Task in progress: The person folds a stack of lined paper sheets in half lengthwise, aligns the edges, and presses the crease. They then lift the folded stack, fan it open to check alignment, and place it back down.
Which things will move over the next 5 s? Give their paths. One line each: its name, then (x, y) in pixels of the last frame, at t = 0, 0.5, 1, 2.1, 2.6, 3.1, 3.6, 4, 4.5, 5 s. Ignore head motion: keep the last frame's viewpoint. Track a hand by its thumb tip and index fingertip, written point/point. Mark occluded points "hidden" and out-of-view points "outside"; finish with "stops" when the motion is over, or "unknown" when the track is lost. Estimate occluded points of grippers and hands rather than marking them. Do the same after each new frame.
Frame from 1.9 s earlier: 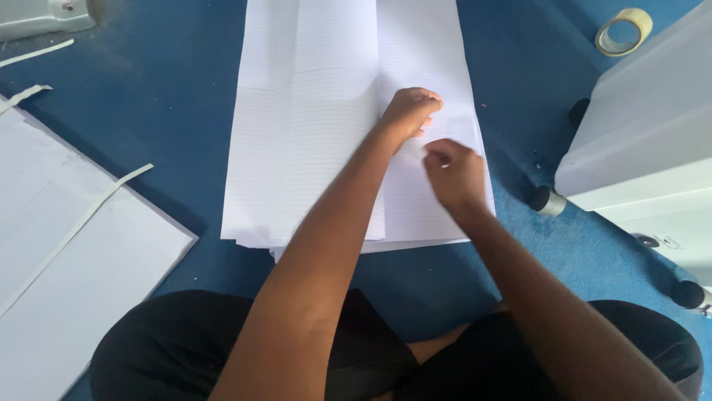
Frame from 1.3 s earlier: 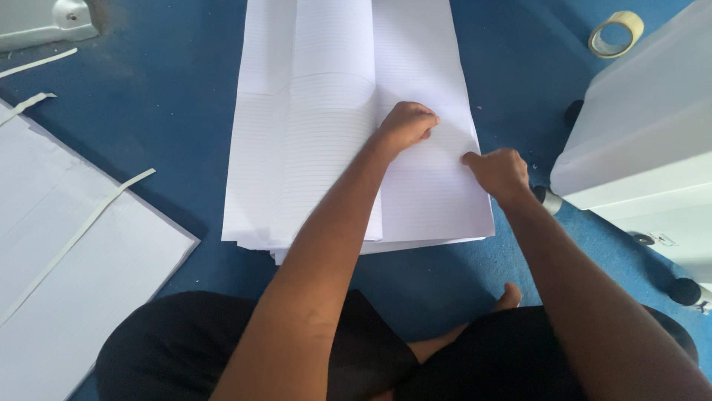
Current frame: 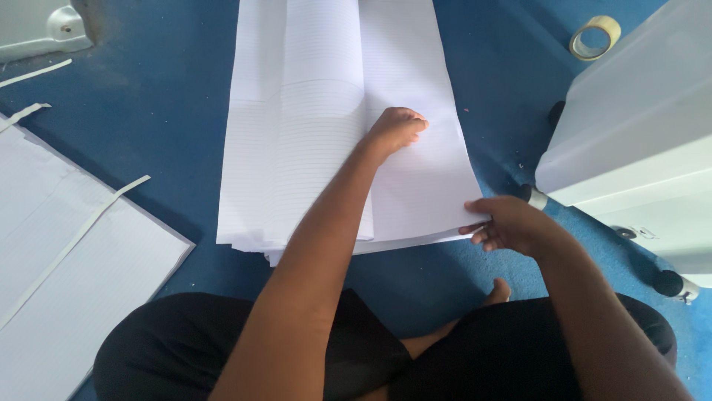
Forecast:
bunch of lined paper sheets: (428, 134) (433, 124) (436, 122) (438, 125) (433, 111) (435, 108) (427, 104) stops
left hand: (427, 123)/(427, 127) (432, 128)/(432, 127) (434, 127)/(433, 128) (427, 122)/(428, 122) (416, 130)/(417, 112) (414, 127)/(410, 108) (405, 128)/(400, 105) (407, 125)/(405, 104) (425, 94)/(418, 110) (429, 101)/(416, 108)
right hand: (470, 204)/(470, 220) (475, 206)/(480, 229) (481, 210)/(480, 221) (469, 217)/(483, 227) (425, 232)/(445, 239) (446, 238)/(466, 247) stops

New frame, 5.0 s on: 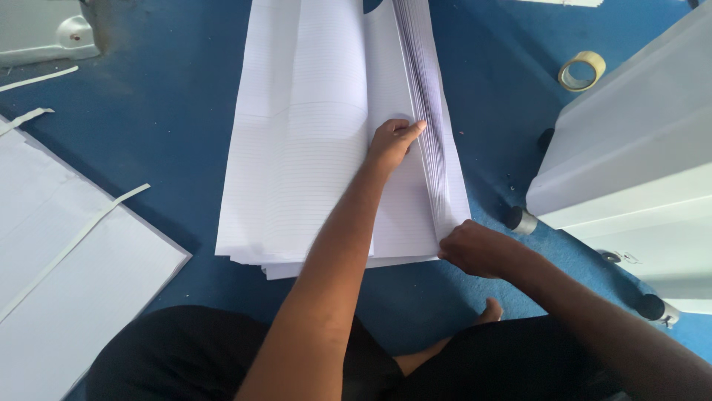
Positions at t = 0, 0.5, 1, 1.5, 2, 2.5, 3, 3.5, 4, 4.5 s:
left hand: (426, 123)/(412, 128) (419, 128)/(413, 126) (420, 140)/(401, 88) (419, 119)/(420, 133) (427, 125)/(420, 125) (425, 127)/(421, 130) (424, 144)/(398, 100) (418, 125)/(421, 118) (431, 129)/(417, 120) (426, 133)/(418, 122)

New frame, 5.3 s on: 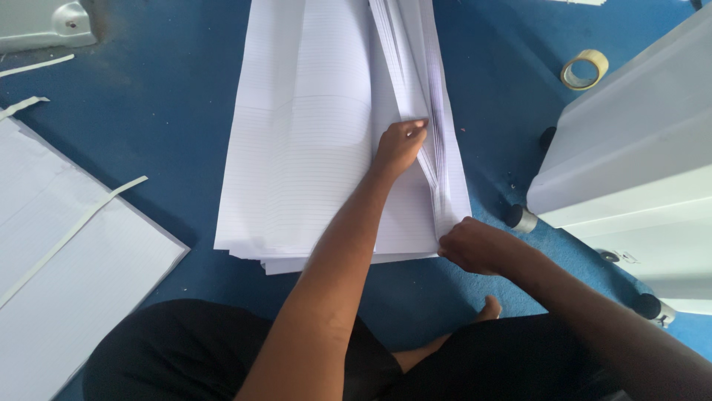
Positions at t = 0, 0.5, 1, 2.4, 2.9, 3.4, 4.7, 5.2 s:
left hand: (423, 131)/(426, 123) (435, 129)/(426, 123) (430, 131)/(423, 121) (434, 130)/(423, 123) (427, 138)/(418, 119) (424, 130)/(425, 112) (430, 131)/(420, 104) (432, 124)/(428, 119)

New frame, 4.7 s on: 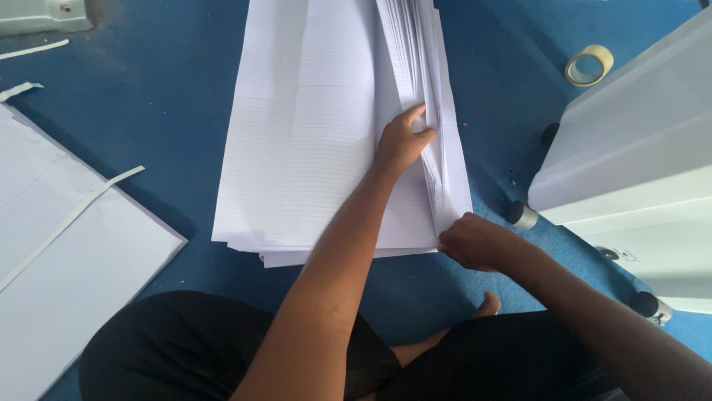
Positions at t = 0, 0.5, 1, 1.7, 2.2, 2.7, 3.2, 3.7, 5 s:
bunch of lined paper sheets: (423, 107) (422, 105) (422, 105) (422, 106) (423, 106) (410, 104) (381, 111) (338, 116) (309, 120)
left hand: (434, 126)/(424, 98) (436, 119)/(432, 113) (442, 125)/(430, 113) (441, 127)/(431, 114) (442, 126)/(432, 115) (428, 125)/(420, 130) (383, 82)/(371, 88) (311, 90)/(301, 100) (427, 140)/(424, 141)
right hand: (440, 252)/(461, 255) (440, 253)/(462, 256) (440, 252)/(463, 255) (440, 251)/(462, 256) (439, 251)/(462, 256) (438, 254)/(461, 260) (424, 200)/(424, 209) (344, 215)/(369, 174) (342, 225)/(347, 187)

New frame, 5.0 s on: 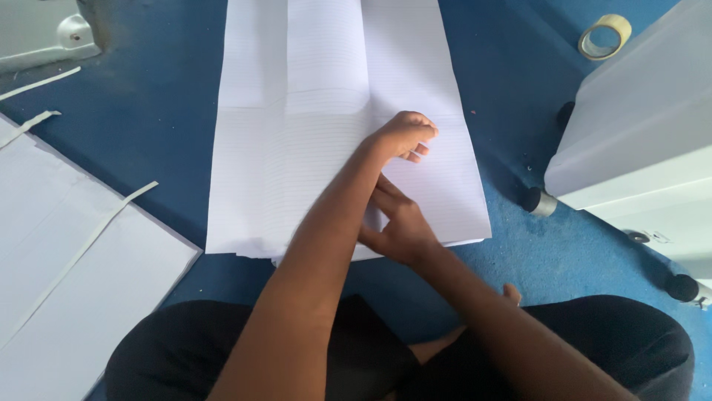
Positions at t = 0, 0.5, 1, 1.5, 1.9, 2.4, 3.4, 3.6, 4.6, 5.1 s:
left hand: (435, 132)/(433, 133) (428, 124)/(428, 127) (430, 123)/(430, 127) (429, 124)/(430, 128) (430, 124)/(429, 128) (430, 123)/(430, 128) (431, 126)/(430, 130) (430, 129)/(432, 130) (403, 88)/(415, 111) (393, 86)/(411, 110)
right hand: (353, 226)/(354, 187) (455, 195)/(473, 175) (466, 201)/(488, 189) (475, 213)/(492, 205) (474, 217)/(490, 211) (474, 218)/(491, 211) (491, 228)/(490, 247) (488, 216)/(494, 241) (461, 246)/(474, 250) (464, 249)/(481, 250)

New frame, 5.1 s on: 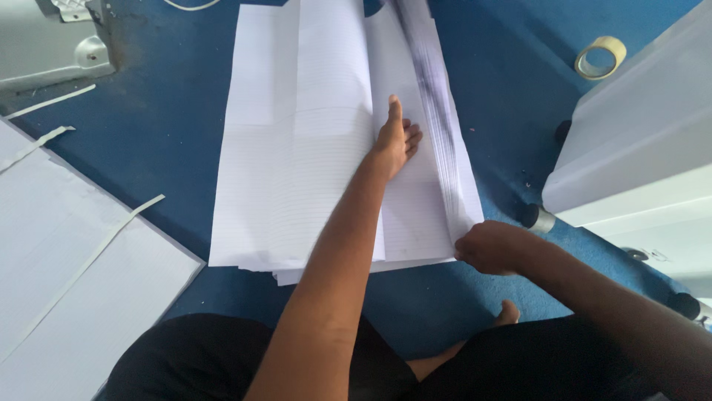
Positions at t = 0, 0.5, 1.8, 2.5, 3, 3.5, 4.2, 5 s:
bunch of lined paper sheets: (436, 129) (433, 124) (438, 117) (438, 116) (437, 114) (435, 110) stops
left hand: (392, 98)/(410, 121) (402, 102)/(413, 119) (430, 104)/(423, 119) (428, 112)/(427, 120) (433, 118)/(419, 116) (424, 120)/(429, 110) (439, 114)/(434, 115) (438, 135)/(411, 103)

